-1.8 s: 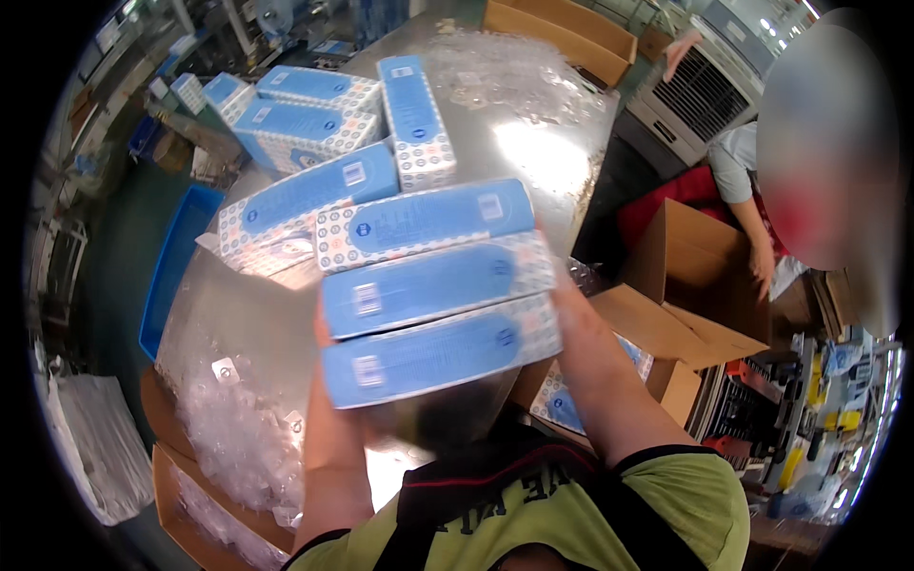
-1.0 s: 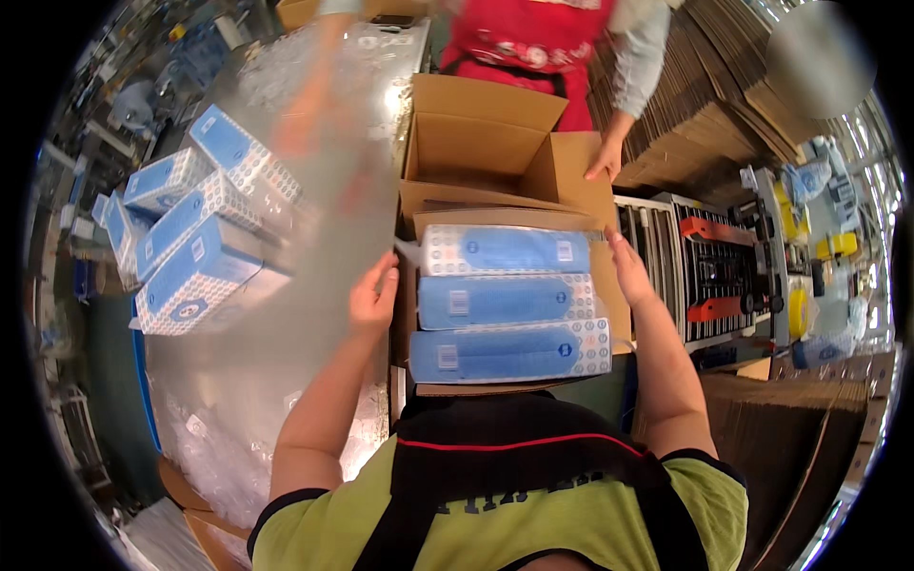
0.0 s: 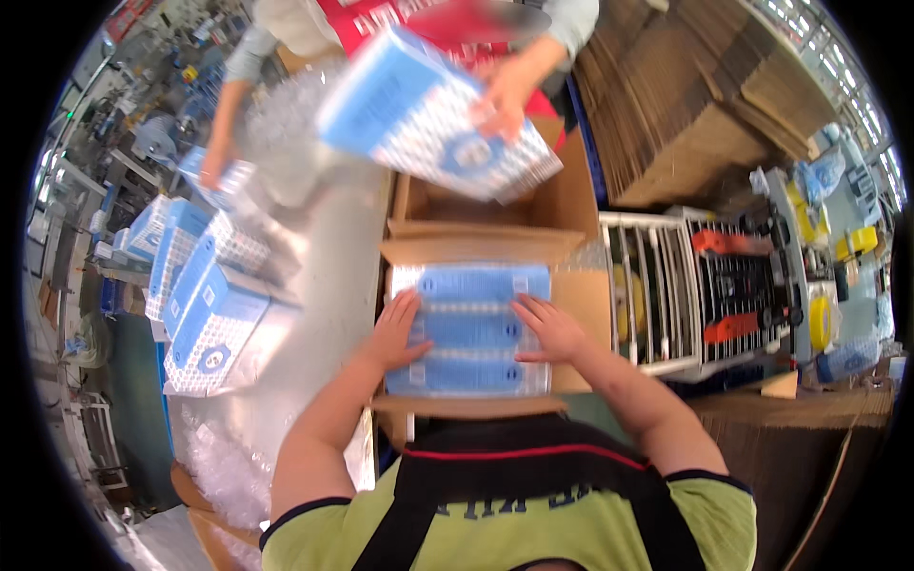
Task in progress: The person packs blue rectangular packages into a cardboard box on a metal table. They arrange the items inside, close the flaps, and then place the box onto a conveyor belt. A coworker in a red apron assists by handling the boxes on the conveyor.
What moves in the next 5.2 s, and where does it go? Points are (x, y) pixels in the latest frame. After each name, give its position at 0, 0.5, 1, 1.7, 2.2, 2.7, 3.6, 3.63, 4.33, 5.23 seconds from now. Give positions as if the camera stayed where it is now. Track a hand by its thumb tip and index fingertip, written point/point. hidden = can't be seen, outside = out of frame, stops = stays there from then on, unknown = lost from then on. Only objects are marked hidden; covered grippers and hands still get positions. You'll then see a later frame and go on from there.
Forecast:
bunch of three blue packages: (468, 331) (541, 390) (541, 390) hidden hidden hidden hidden hidden hidden hidden
brown cardboard box: (493, 328) (534, 325) (534, 319) (525, 322) (531, 325) (648, 303) (768, 283) (768, 283) (768, 283) hidden
brown cardboard box: hidden hidden hidden hidden hidden hidden hidden hidden (861, 437) (646, 360)
left hand: (429, 346)/(410, 298) (421, 310)/(392, 297) (505, 345)/(479, 285) (476, 302)/(457, 282) (471, 306)/(458, 289) (563, 311)/(543, 300) (584, 348)/(575, 350) (568, 343)/(561, 345) (719, 387)/(747, 349) (579, 385)/(559, 383)
right hand: (525, 354)/(527, 299) (641, 323)/(661, 298) (563, 285)/(575, 261) (561, 341)/(579, 311) (560, 345)/(578, 315) (609, 326)/(619, 301) (765, 370)/(766, 361) (781, 380)/(781, 372) (778, 397)/(786, 394) (696, 290)/(699, 243)

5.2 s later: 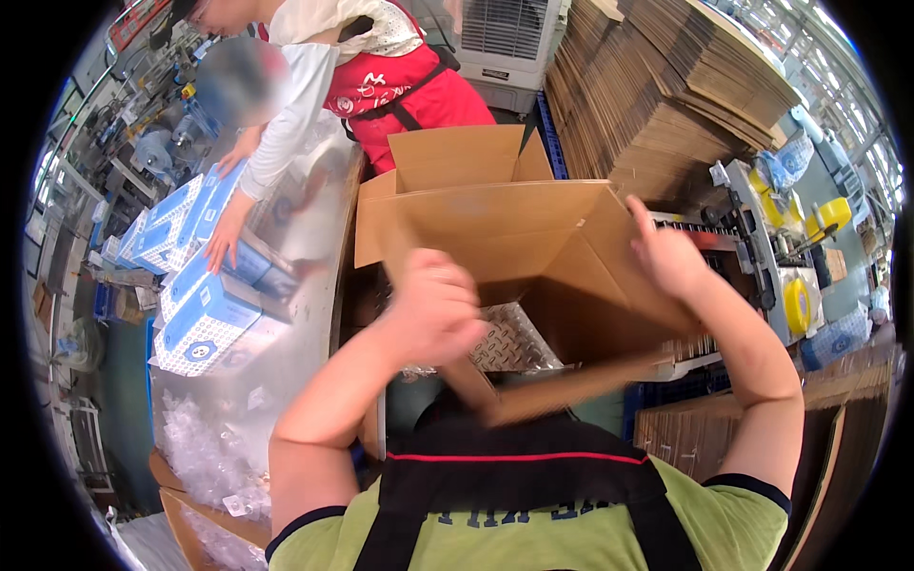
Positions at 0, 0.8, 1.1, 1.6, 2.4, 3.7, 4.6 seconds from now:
brown cardboard box: (536, 293) (483, 318) (513, 324) (521, 315) (408, 317) (415, 306) (415, 306)
bunch of three blue packages: hidden hidden hidden hidden hidden (215, 305) (445, 278)
left hand: (490, 340)/(471, 338) (443, 314)/(409, 279) (410, 309)/(424, 326) (426, 333)/(420, 329) (233, 354)/(208, 307) (272, 333)/(242, 291) (373, 275)/(398, 273)
right hand: (625, 256)/(623, 209) (574, 287)/(569, 264) (616, 325)/(611, 323) (595, 325)/(598, 282) (425, 317)/(439, 303) (246, 248)/(221, 240) (552, 174)/(537, 170)

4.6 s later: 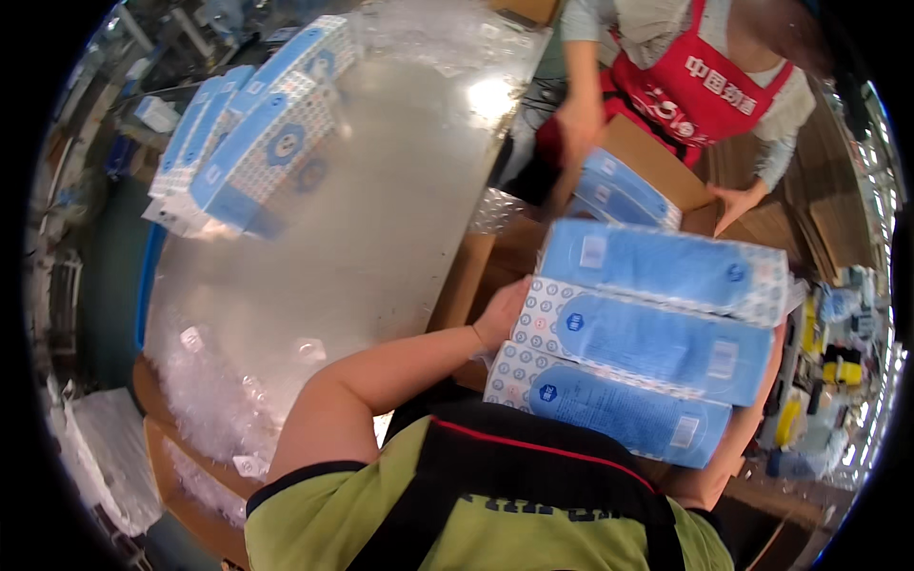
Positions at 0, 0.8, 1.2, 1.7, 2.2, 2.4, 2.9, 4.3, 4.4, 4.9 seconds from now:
bunch of three blue packages: (640, 343) (534, 313) (525, 314) stops
bunch of three blue packages: hidden hidden hidden hidden hidden hidden (256, 145) (289, 139) (298, 149) (314, 267)
left hand: (525, 277)/(545, 280) (521, 337)/(533, 286) (283, 370)/(249, 376) (364, 316)/(306, 310) (367, 299)/(359, 287) (432, 294)/(424, 275) (474, 270)/(472, 245) (285, 134)/(253, 109) (286, 148)/(262, 112) (255, 264)/(237, 206)
right hand: (749, 294)/(728, 268) (556, 354)/(565, 294) (555, 346)/(557, 290) (552, 338)/(557, 294) (553, 335)/(557, 298) (566, 333)/(572, 299) (564, 315)/(561, 296) (354, 169)/(311, 120) (362, 172)/(316, 123) (369, 318)/(353, 253)

